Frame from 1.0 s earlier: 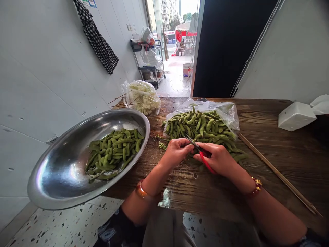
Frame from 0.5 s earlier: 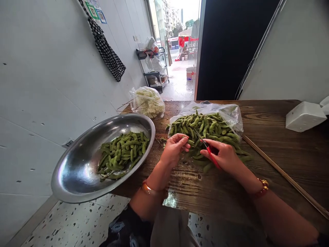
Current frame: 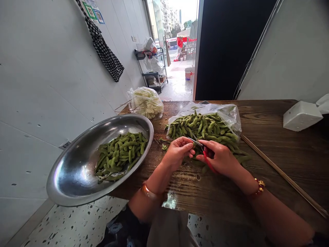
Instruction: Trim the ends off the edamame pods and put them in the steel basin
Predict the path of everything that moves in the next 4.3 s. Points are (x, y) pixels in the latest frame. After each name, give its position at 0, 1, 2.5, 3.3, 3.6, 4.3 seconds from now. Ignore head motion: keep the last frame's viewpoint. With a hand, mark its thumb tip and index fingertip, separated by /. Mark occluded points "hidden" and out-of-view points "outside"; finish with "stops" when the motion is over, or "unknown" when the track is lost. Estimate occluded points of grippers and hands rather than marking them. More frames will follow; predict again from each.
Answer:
red-handled scissors: (205, 152) (211, 147) (208, 152) (208, 155) (206, 154) (205, 155)
green edamame pod: hidden hidden (190, 139) (188, 144) (191, 150) (187, 146)
left hand: (195, 144)/(192, 144) (180, 133)/(177, 139) (187, 137)/(184, 140) (189, 139)/(197, 151) (193, 146)/(194, 151) (199, 148)/(195, 148)
right hand: (197, 157)/(197, 142) (202, 148)/(202, 138) (200, 152)/(199, 144) (199, 158)/(196, 146) stops

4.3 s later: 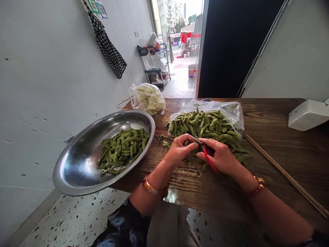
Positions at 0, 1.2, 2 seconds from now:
left hand: (200, 144)/(196, 144) (191, 137)/(186, 137) (190, 136)/(187, 137)

